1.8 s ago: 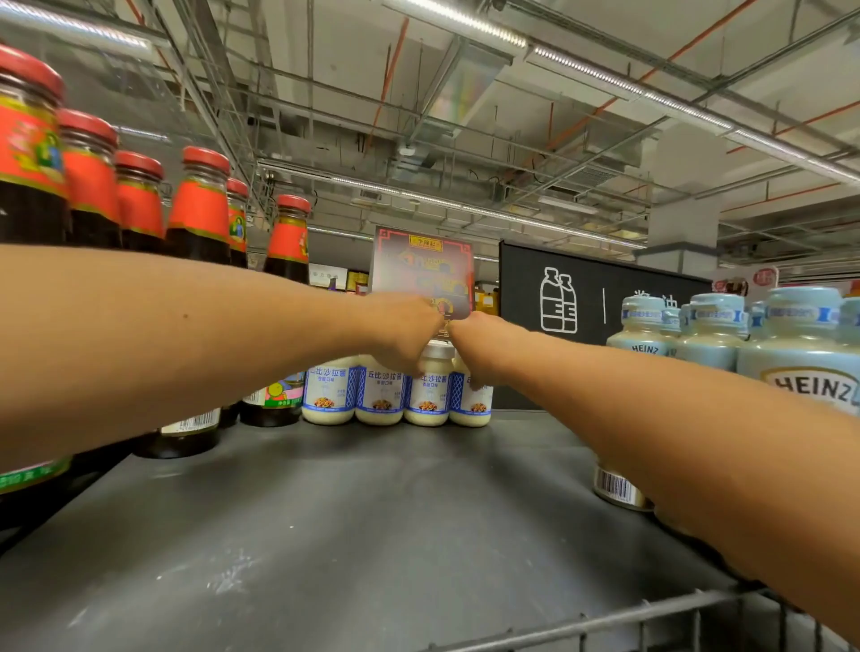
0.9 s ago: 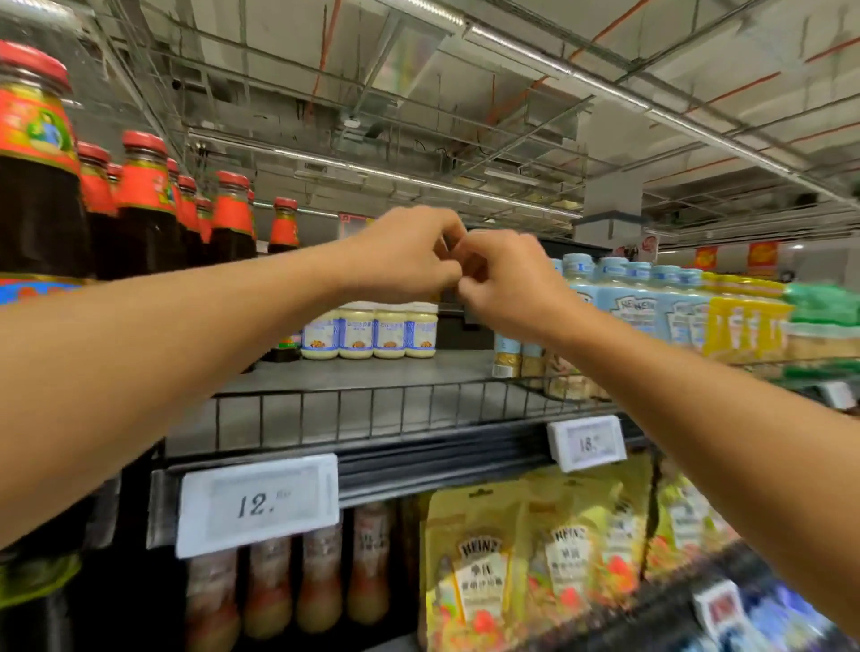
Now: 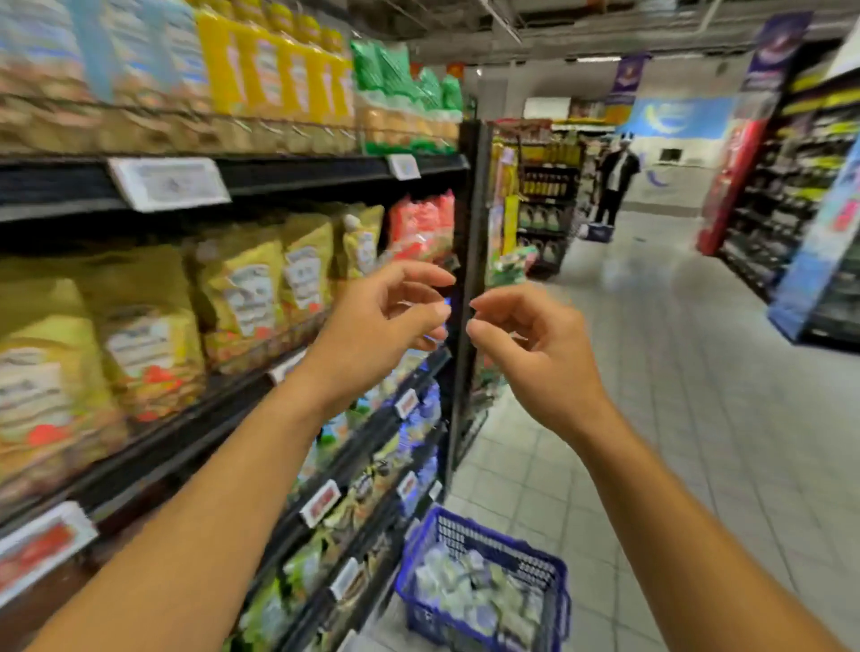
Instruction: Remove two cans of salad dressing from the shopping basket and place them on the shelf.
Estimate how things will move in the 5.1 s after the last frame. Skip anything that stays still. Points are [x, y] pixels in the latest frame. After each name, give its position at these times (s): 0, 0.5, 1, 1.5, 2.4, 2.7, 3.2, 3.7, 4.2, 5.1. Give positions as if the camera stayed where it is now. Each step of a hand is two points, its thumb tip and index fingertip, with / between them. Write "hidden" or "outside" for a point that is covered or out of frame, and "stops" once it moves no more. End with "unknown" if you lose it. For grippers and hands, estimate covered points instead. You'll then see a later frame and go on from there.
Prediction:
white-lidded salad dressing jar: hidden hidden hidden hidden hidden hidden [478, 595] [477, 577] [478, 558] [502, 503]
white-lidded salad dressing jar: hidden hidden hidden [510, 645] [510, 645] [510, 645] outside [500, 618] [501, 585] [528, 536]
left hand: [441, 311]/[451, 286] [525, 394]/[533, 382] [484, 415]/[491, 406] [475, 489]/[479, 487] [461, 614]/[482, 615] [463, 617]/[483, 619] [488, 597]/[478, 598] [484, 575]/[482, 575] [484, 562]/[479, 559] [508, 510]/[508, 502]
right hand: [468, 319]/[473, 309] [563, 405]/[563, 398] [530, 431]/[529, 427] [528, 523]/[523, 519] [519, 636]/[522, 617] [519, 638]/[520, 615] [500, 640]/[512, 622] [495, 588]/[496, 582] [496, 561]/[498, 556] [519, 513]/[529, 502]

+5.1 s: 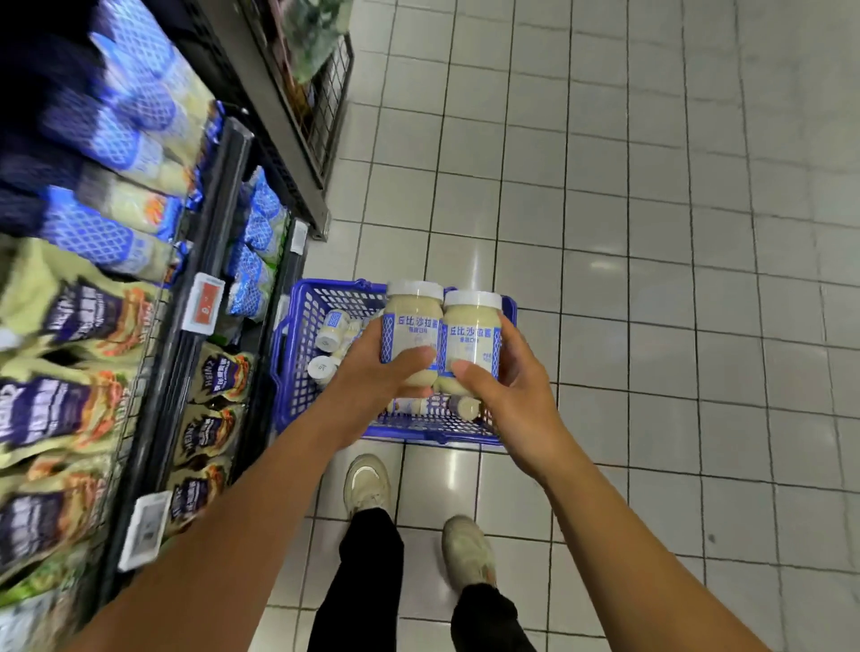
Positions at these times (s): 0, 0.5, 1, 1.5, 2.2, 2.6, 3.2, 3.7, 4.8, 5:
white-lidded salad dressing jar: [413, 333] [397, 400] hidden hidden hidden hidden hidden hidden hidden hidden
white-lidded salad dressing jar: [472, 341] [493, 360] outside hidden hidden hidden hidden hidden hidden hidden
left hand: [428, 352]/[426, 323] [443, 453]/[418, 391] unknown
right hand: [454, 364]/[473, 316] [501, 478]/[513, 377] unknown

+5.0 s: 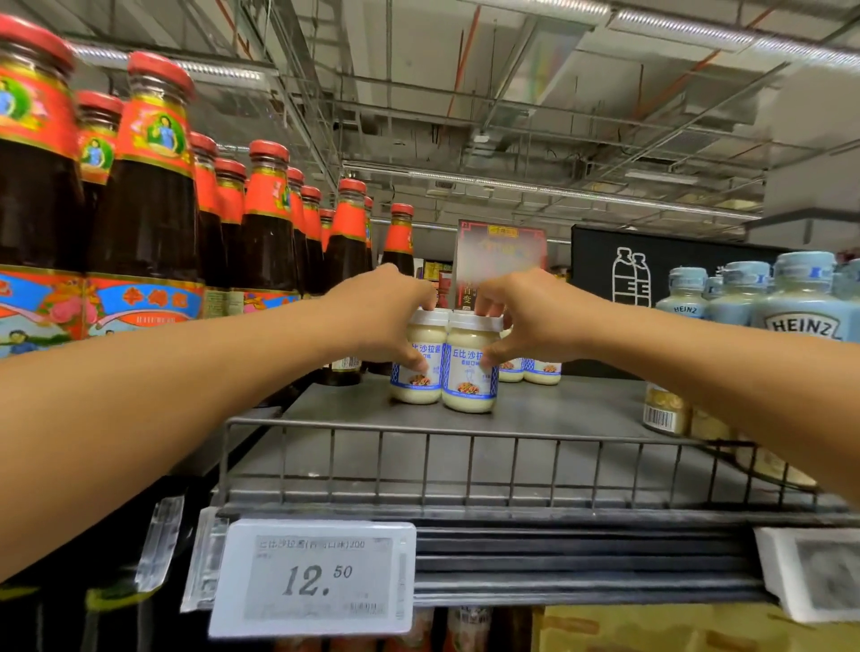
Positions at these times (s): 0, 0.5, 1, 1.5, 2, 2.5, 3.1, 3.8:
white-lidded salad dressing jar: [472, 362] [458, 352] [457, 351] [461, 357] [461, 357] [461, 357] hidden hidden
left hand: [432, 371]/[430, 306] [424, 359]/[432, 303] [422, 362]/[427, 304] [457, 315]/[447, 285] [518, 324]/[518, 306] outside unknown
right hand: [478, 366]/[477, 317] [465, 351]/[457, 311] [460, 352]/[460, 315] [467, 326]/[475, 302] [517, 347]/[534, 335] outside unknown

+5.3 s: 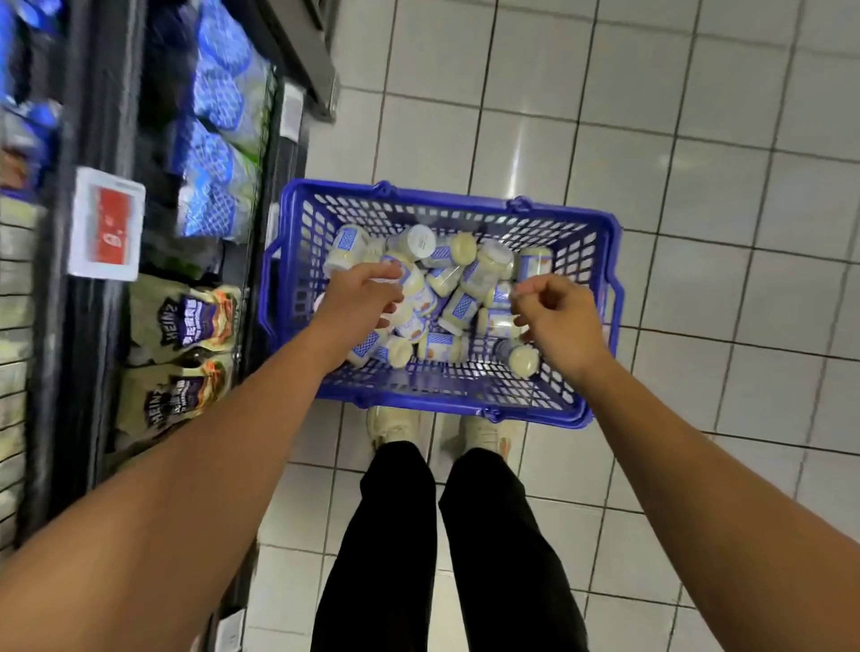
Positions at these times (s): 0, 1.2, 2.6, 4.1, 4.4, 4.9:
white-lidded salad dressing jar: [391, 273] [389, 272] [445, 290] hidden hidden hidden
white-lidded salad dressing jar: [486, 269] [491, 267] [496, 290] hidden hidden hidden
left hand: [394, 288]/[402, 274] [401, 292]/[376, 261] [461, 283]/[446, 273] unknown
right hand: [522, 298]/[516, 303] [471, 271]/[497, 269] [477, 298]/[482, 282] unknown

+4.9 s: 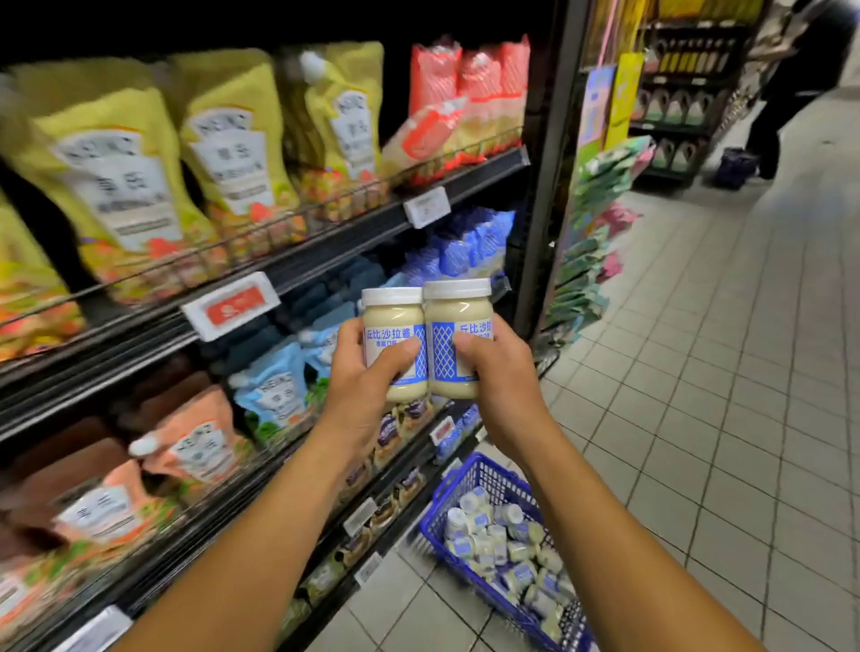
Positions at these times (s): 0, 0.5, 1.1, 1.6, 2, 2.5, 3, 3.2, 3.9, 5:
white-lidded salad dressing jar: [395, 343] outside hidden hidden hidden hidden hidden hidden hidden outside
white-lidded salad dressing jar: [460, 337] [103, 369] hidden hidden hidden hidden hidden hidden hidden outside
left hand: [419, 348]/[393, 326] outside unknown
right hand: [451, 340]/[440, 321] [50, 383]/[88, 331] unknown

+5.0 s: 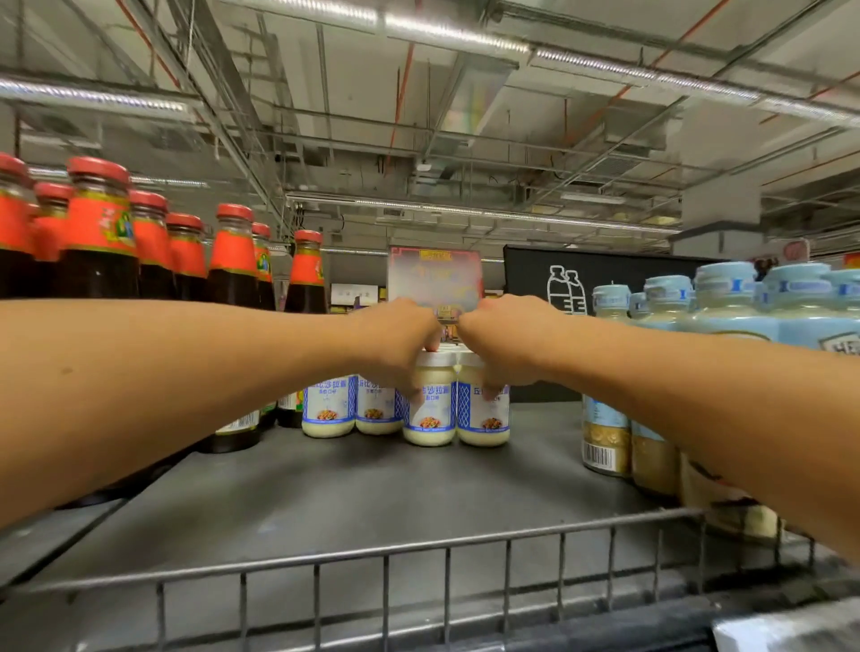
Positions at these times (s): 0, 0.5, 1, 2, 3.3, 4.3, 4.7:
white-lidded salad dressing jar: [430, 398] [428, 392] [426, 390] [421, 429] hidden hidden hidden
white-lidded salad dressing jar: [484, 398] [474, 392] [472, 389] [486, 424] hidden hidden hidden
left hand: [422, 402]/[426, 351] [429, 390]/[425, 348] [432, 394]/[430, 346] [607, 336]/[615, 299] unknown
right hand: [483, 397]/[482, 351] [480, 390]/[460, 347] [473, 386]/[466, 352] [602, 383]/[604, 363] unknown

